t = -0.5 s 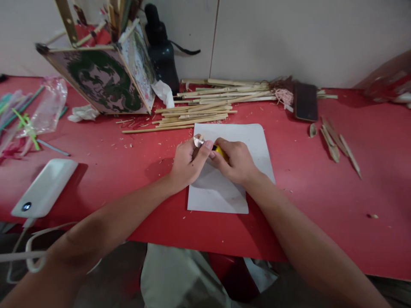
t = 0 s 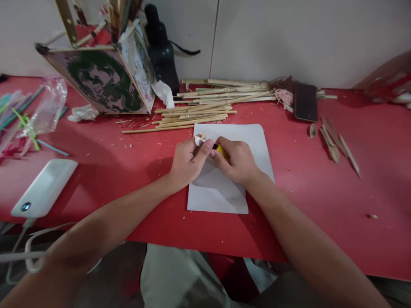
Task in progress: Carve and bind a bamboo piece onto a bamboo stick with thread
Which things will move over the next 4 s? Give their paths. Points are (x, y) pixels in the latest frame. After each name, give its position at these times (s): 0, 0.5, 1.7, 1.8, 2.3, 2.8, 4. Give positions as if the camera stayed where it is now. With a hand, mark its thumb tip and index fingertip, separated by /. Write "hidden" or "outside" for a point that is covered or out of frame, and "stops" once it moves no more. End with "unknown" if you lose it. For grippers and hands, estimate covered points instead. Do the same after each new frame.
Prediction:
left hand: (214, 142)/(201, 157) (216, 143)/(200, 155) (213, 142)/(203, 155) (212, 142)/(204, 155) (212, 147)/(203, 157) (216, 143)/(210, 155) (215, 143)/(207, 154)
right hand: (207, 151)/(221, 155) (209, 149)/(217, 149) (207, 149)/(215, 149) (206, 150)/(214, 150) (206, 152)/(212, 151) (209, 148)/(216, 147) (209, 146)/(216, 146)

